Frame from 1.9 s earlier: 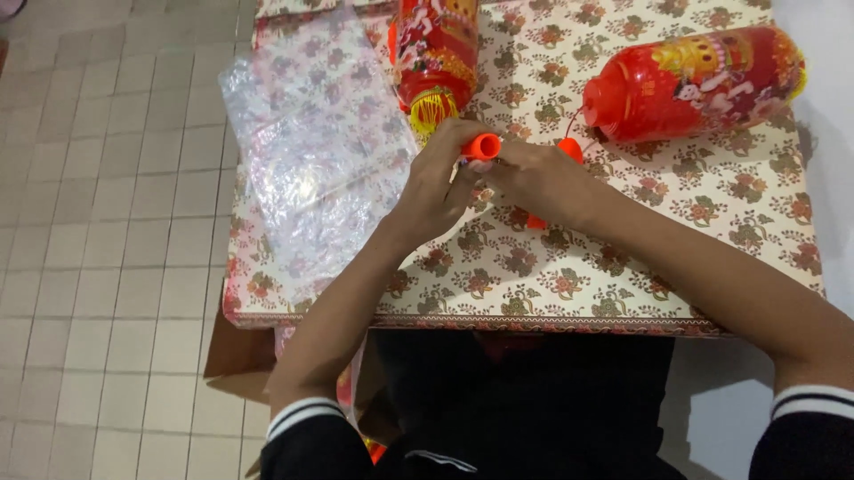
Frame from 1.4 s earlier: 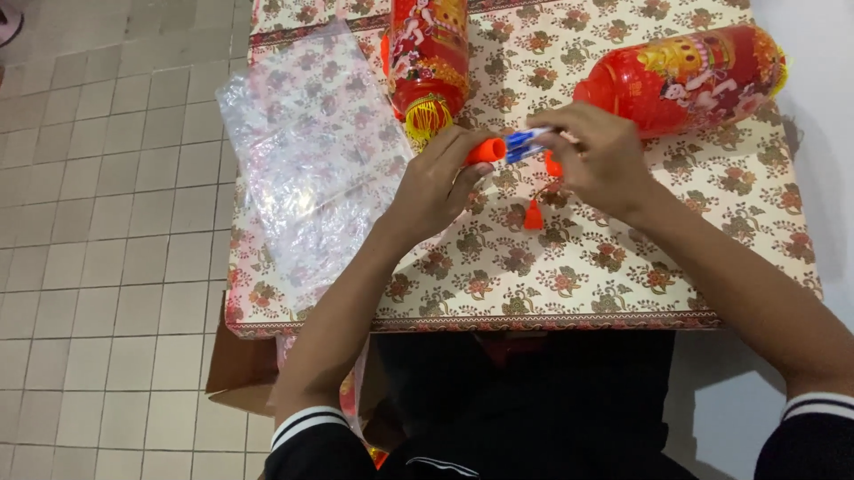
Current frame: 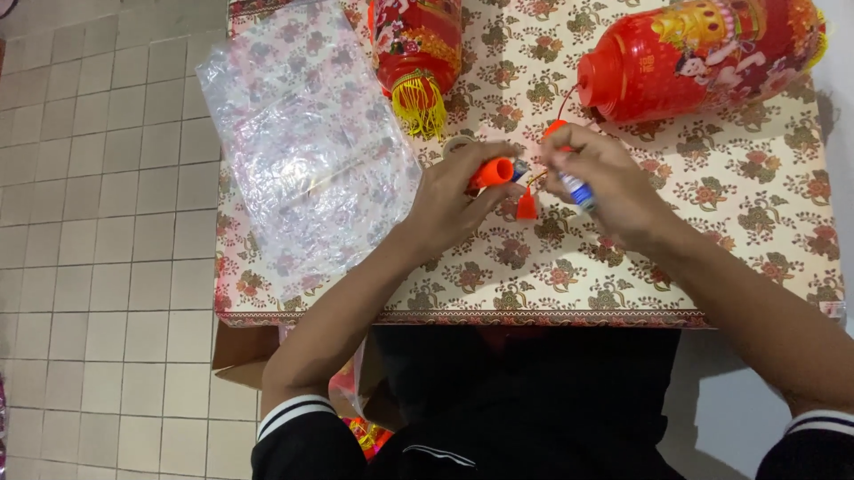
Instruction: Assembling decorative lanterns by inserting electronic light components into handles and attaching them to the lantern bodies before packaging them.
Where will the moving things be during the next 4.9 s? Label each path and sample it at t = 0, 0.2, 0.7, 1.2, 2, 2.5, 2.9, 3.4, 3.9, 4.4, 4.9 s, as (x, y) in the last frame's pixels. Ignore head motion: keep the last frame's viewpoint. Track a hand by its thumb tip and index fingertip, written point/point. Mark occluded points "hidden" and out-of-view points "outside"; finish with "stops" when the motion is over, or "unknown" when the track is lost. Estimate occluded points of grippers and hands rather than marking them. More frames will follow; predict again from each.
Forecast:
red printed lantern with yellow tassel: (701, 56) (701, 56) (701, 56) (701, 56) (701, 56) (701, 56) (701, 56) (699, 70) (702, 82) stops
orange handle tube: (488, 173) (488, 181) (510, 180) (516, 188) (514, 185) (516, 188) (495, 170) (499, 176) (504, 182) (499, 180) (499, 176)
orange handle cap on a cord: (527, 205) (527, 205) (527, 205) (527, 205) (527, 205) (527, 205) (527, 205) (543, 173) (532, 179) (538, 172) (543, 171)
blue and white battery: (519, 169) (524, 179) (552, 178) (572, 188) (570, 179) (537, 185) (508, 166) (526, 171) hidden hidden hidden
blue and white battery: (576, 189) (550, 215) (560, 202) (608, 188) (601, 191) hidden hidden hidden hidden hidden hidden
left hand: (517, 191)/(512, 152) (522, 198)/(505, 143) (521, 199)/(534, 155) (524, 203)/(537, 176) (524, 201)/(537, 169) (525, 203)/(535, 170) (505, 189)/(512, 154) (512, 190)/(515, 159) (520, 202)/(519, 166) (511, 195)/(505, 162) (512, 185)/(509, 159)
right hand: (561, 160)/(537, 159) (528, 184)/(515, 167) (564, 188)/(558, 162) (557, 201)/(602, 162) (539, 196)/(569, 160) (535, 226)/(510, 148) (553, 205)/(528, 195) (543, 186)/(535, 160) (530, 195)/(534, 169) (528, 185)/(527, 164) (535, 176)/(535, 166)

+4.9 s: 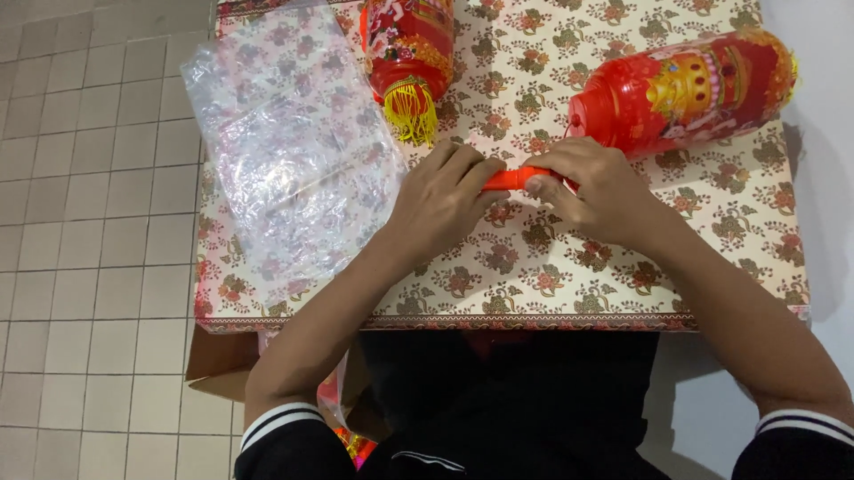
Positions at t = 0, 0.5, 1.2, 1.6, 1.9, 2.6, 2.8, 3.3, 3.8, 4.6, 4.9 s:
left hand: (503, 190)/(500, 165) (500, 194)/(510, 164) (510, 202)/(518, 173) (504, 190)/(509, 167) (513, 211)/(519, 162) (503, 192)/(500, 167) (505, 195)/(504, 164) (501, 193)/(504, 160) (499, 192)/(503, 166) (501, 196)/(499, 167) (498, 193)/(483, 171)

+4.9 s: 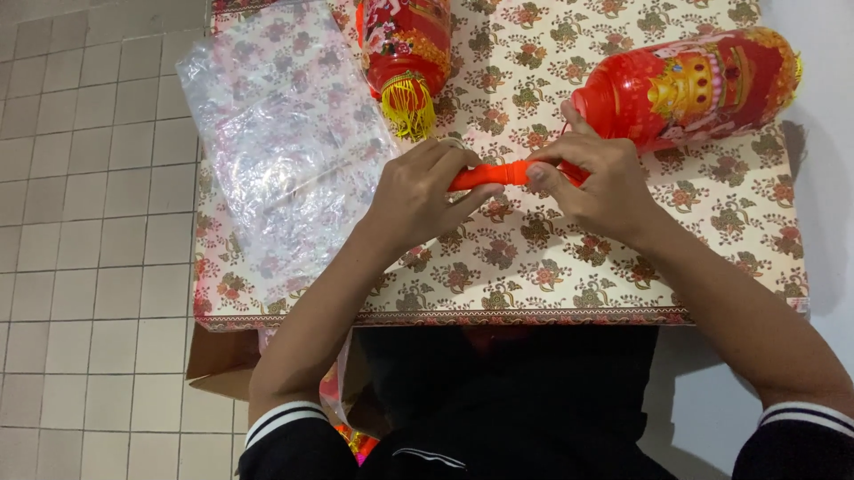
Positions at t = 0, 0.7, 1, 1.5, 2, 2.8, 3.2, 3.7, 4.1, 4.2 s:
orange handle tube: (478, 176) (486, 174) (485, 175) (492, 169) (487, 180) (497, 173) (475, 174) (471, 177) (477, 177) (480, 181)
left hand: (497, 188)/(482, 166) (499, 187)/(500, 165) (493, 184)/(496, 159) (491, 181)/(504, 162) (488, 188)/(497, 160) (499, 190)/(504, 161) (489, 181)/(492, 161) (485, 188)/(491, 162) (487, 187)/(496, 165) (488, 190)/(500, 167)
right hand: (528, 167)/(527, 165) (530, 164)/(529, 162) (528, 163)/(526, 161) (536, 155)/(532, 154) (530, 161)/(528, 166) (537, 147)/(536, 143) (523, 176)/(522, 153) (523, 179)/(526, 170) (524, 186)/(529, 167) (526, 184)/(533, 167)

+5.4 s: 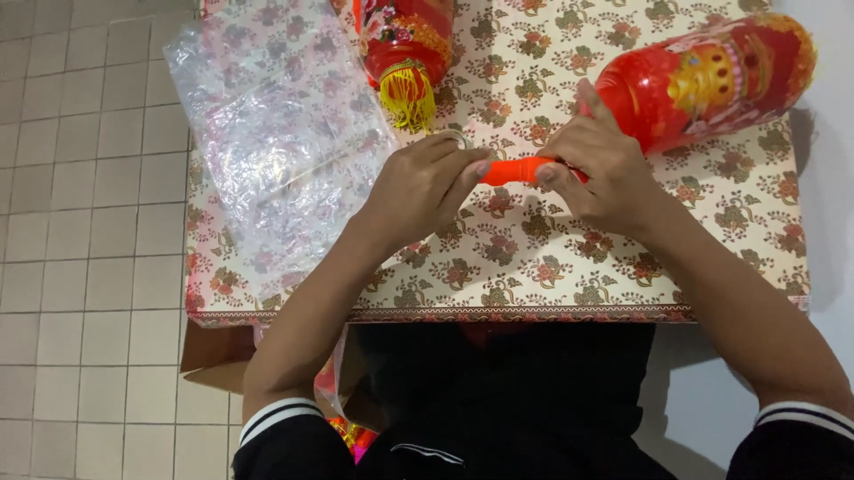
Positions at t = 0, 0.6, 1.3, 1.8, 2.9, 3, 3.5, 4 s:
left hand: (485, 169)/(490, 150) (491, 174)/(496, 153) (497, 185)/(495, 143) (491, 173)/(496, 156) (487, 164)/(496, 147) (495, 174)/(494, 142) (492, 172)/(490, 145) (493, 167)/(492, 147)
right hand: (537, 167)/(539, 168) (536, 157)/(540, 161) (538, 148)/(543, 169) (539, 147)/(545, 166) (542, 148)/(546, 165) (546, 147)/(541, 165) (544, 139)/(547, 168) (546, 138)/(548, 168)

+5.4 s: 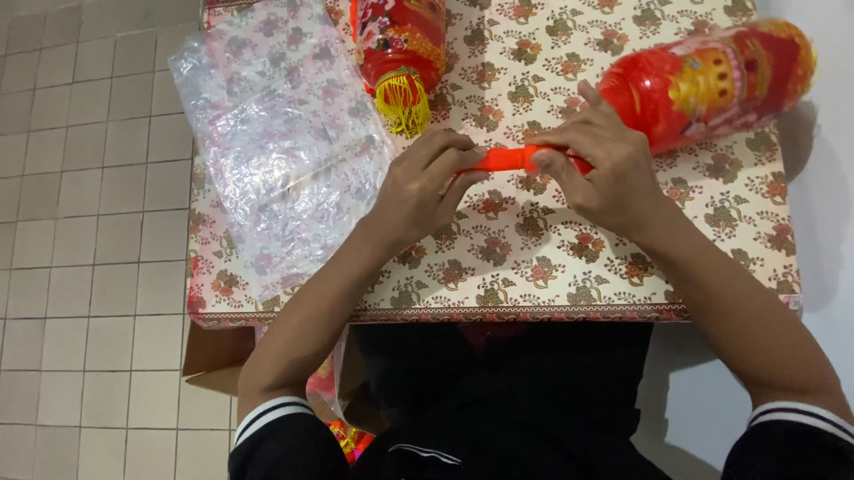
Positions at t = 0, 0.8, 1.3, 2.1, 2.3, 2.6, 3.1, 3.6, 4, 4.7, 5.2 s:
orange handle tube: (488, 160) (481, 175) (478, 167) (492, 167) (487, 164) (488, 172) (484, 169) (485, 173) stops
orange handle cap on a cord: (535, 157) (530, 169) (530, 162) (535, 160) (535, 159) (534, 156) (527, 163) stops
left hand: (487, 173)/(479, 160) (481, 172)/(473, 170) (492, 194)/(484, 142) (492, 177)/(494, 156) (493, 176)/(491, 143) (498, 185)/(502, 144) (489, 179)/(499, 151) (489, 183)/(497, 153) (494, 187)/(499, 159) (494, 187)/(508, 162) (494, 182)/(499, 158)
right hand: (532, 157)/(533, 141) (519, 179)/(523, 160) (516, 173)/(521, 150) (520, 170)/(523, 149) (529, 158)/(527, 145) (528, 154)/(525, 137) (516, 175)/(524, 157) (515, 174)/(527, 167) (516, 176)/(521, 169) (520, 167)/(521, 168) (513, 174)/(517, 156)

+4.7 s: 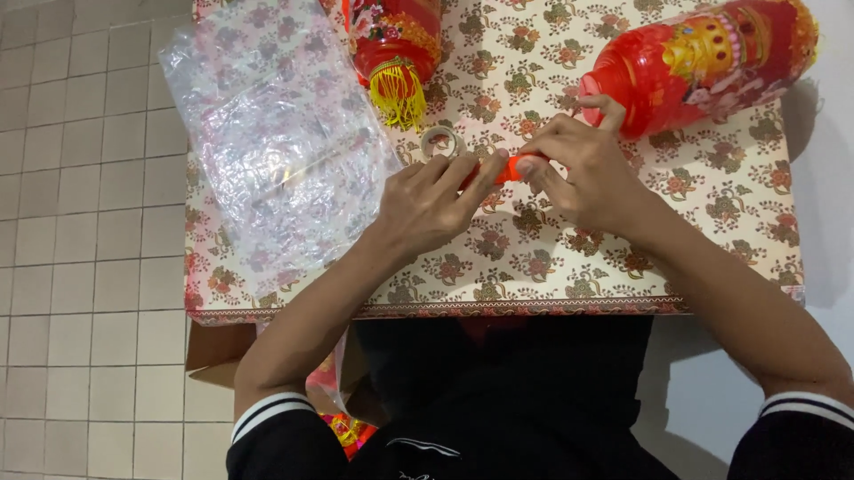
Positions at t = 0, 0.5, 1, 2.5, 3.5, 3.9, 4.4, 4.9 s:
red printed lantern with yellow tassel: (698, 68) (695, 70) (695, 81) (701, 107) (702, 98) stops
orange handle tube: (486, 169) (486, 165) (473, 186) (481, 185) (476, 173) (486, 169) stops
orange handle cap on a cord: (520, 167) (519, 160) (499, 184) (504, 184) (519, 169) stops
left hand: (489, 180)/(503, 153) (489, 175)/(494, 150) (479, 175)/(492, 199) (485, 185)/(493, 179) (499, 182)/(500, 153) stops
right hand: (515, 159)/(517, 160) (509, 166)/(513, 148) (504, 189)/(502, 182) (506, 188)/(514, 186) (520, 164)/(521, 163) (518, 178)/(519, 153) (512, 178)/(512, 153) (512, 176)/(514, 157)

